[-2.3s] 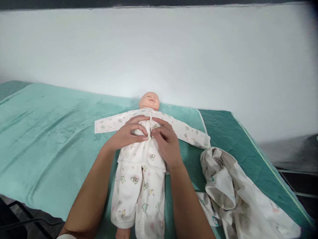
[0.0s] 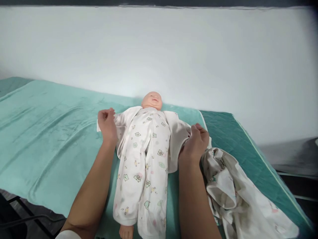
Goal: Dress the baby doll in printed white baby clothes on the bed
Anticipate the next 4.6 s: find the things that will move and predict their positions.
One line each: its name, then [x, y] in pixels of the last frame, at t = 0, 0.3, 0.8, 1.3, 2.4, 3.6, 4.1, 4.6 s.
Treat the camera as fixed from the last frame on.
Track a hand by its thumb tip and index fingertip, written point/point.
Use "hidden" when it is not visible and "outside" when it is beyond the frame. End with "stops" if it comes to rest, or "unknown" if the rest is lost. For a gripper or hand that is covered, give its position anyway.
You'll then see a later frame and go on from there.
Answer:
printed white baby shirt: [173, 133] [174, 118] [174, 119] [166, 119] [176, 123] [169, 122] [126, 136] [127, 138]
left hand: [108, 109]/[109, 113] [136, 118]/[139, 118] [130, 118]/[135, 114] [125, 118]/[131, 114] [127, 119]/[136, 112] [122, 116]/[123, 112] [116, 121]/[124, 113] [118, 121]/[120, 115]
right hand: [194, 126]/[191, 124] [166, 126]/[168, 118] [167, 125]/[165, 119] [167, 120]/[161, 113] [158, 117]/[155, 111] [127, 121]/[126, 121] [133, 117]/[133, 116] [135, 116]/[135, 113]

